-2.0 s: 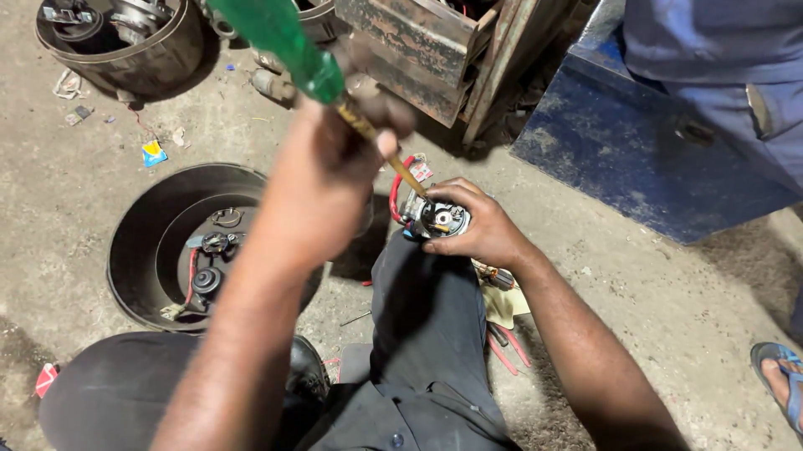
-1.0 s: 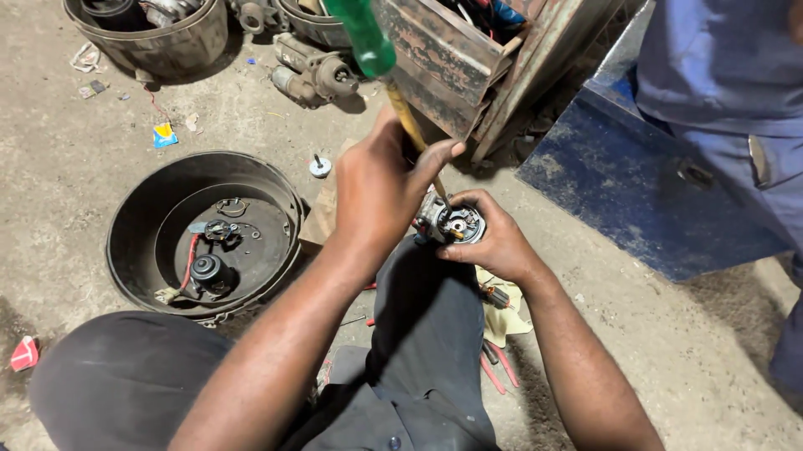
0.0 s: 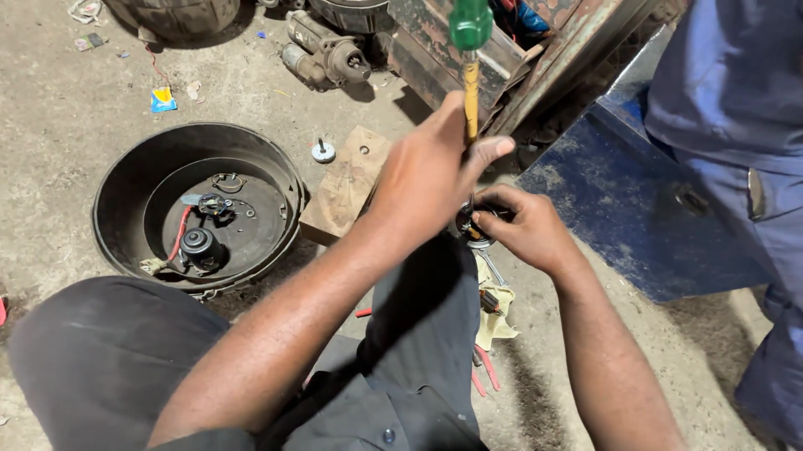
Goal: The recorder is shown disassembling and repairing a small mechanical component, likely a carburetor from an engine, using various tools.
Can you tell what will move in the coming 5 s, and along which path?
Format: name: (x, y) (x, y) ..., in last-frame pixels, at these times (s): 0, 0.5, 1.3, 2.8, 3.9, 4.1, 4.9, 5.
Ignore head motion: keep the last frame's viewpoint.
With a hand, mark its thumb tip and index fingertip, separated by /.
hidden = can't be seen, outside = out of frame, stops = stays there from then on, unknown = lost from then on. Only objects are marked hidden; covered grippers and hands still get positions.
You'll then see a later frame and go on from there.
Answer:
green-handled screwdriver with yellow shaft: (470, 60) (472, 75) (409, 130) (412, 161) (417, 176) (405, 171) (412, 156) (415, 158)
left hand: (505, 145)/(465, 128) (505, 157)/(454, 146) (464, 196)/(445, 177) (469, 214)/(451, 192) (464, 224)/(464, 194) (462, 219)/(454, 196) stops
right hand: (478, 218)/(477, 202) (483, 211)/(478, 201) (484, 237)/(473, 201) (464, 254)/(468, 197) stops

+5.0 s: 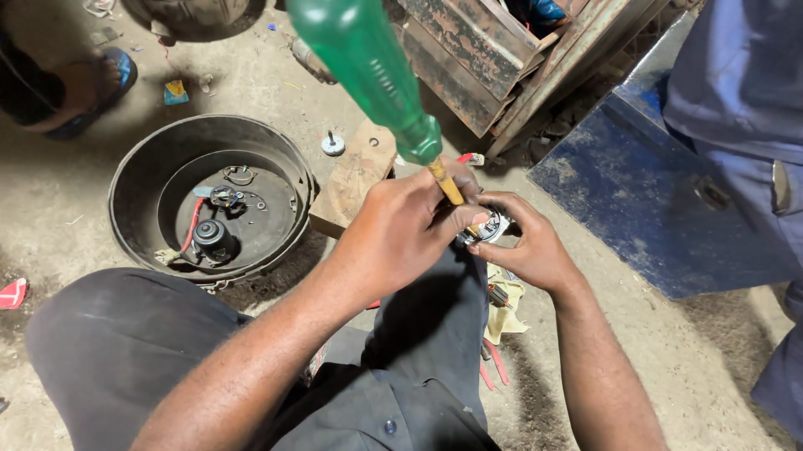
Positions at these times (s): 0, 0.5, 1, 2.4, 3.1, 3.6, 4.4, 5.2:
green-handled screwdriver with yellow shaft: (428, 155) (426, 160) (439, 174) (475, 172) (360, 75) (476, 94) (484, 143) (430, 254)
round metal motor housing with red cable: (484, 227) (485, 227) (487, 226) (487, 235) (468, 221) (452, 227) (467, 224) (453, 219)
left hand: (481, 215)/(470, 192) (480, 215)/(476, 190) (482, 220)/(484, 192) (493, 221)/(506, 188) (430, 12)/outside (478, 10)/outside (442, 157)/(462, 29) (343, 290)/(377, 234)
right hand: (472, 252)/(479, 198) (472, 253)/(480, 199) (474, 252)/(482, 200) (459, 253)/(484, 203) (450, 246)/(474, 202) (441, 257)/(454, 206) (444, 240)/(456, 201) (444, 241)/(452, 203)

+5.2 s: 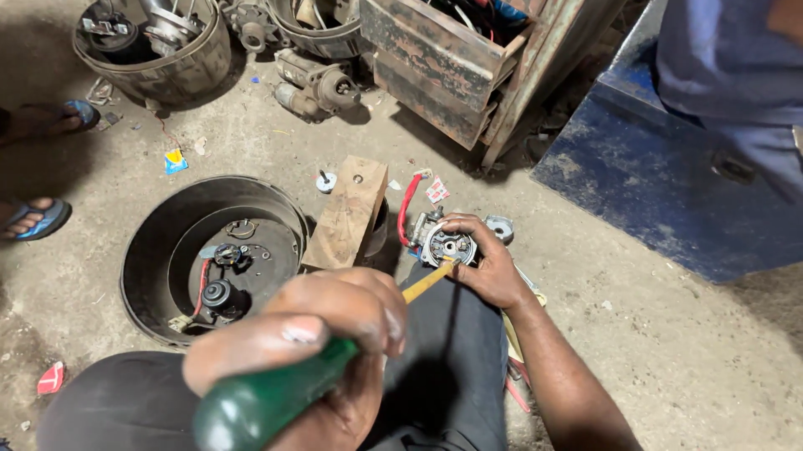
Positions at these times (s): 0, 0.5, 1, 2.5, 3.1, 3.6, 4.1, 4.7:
green-handled screwdriver with yellow shaft: (351, 341) (400, 350) (486, 275) hidden hidden (425, 195) (413, 254) (397, 262)
round metal motor housing with red cable: (447, 246) (449, 245) (446, 245) (465, 239) (458, 238) (452, 236) (440, 232) (439, 234)
left hand: (269, 393)/(294, 337) (325, 450)/(450, 304) (371, 400)/(419, 352) (382, 278)/(403, 277) (569, 308)/(543, 239) (554, 355)/(541, 265) (415, 271)/(303, 174) (433, 274)/(422, 248)
right hand: (441, 269)/(444, 230) (441, 271)/(446, 230) (436, 276)/(441, 228) (440, 262)/(447, 216) (430, 259)/(443, 204) (429, 263)/(437, 210) stops

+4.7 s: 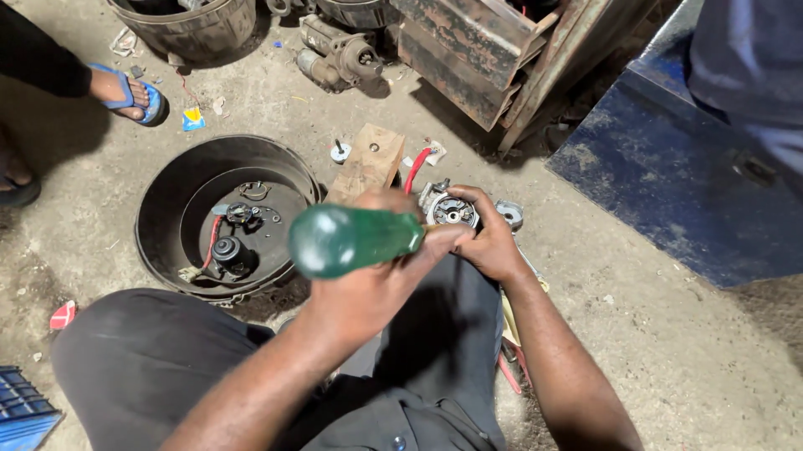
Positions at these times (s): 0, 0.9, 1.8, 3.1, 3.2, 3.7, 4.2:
green-handled screwdriver with yellow shaft: (408, 233) (368, 200) (402, 188) (352, 199) (353, 199) (349, 199) (344, 196)
left hand: (443, 248)/(433, 221) (431, 213)/(406, 200) (450, 214)/(432, 174) (346, 224)/(359, 206) (348, 220)/(360, 205) (346, 208)/(356, 189) (425, 213)/(420, 182)
right hand: (438, 244)/(452, 192) (445, 237)/(452, 190) (467, 227)/(449, 193) (480, 234)/(466, 193) (479, 234)/(465, 192) (473, 234)/(469, 186) (453, 242)/(477, 188)

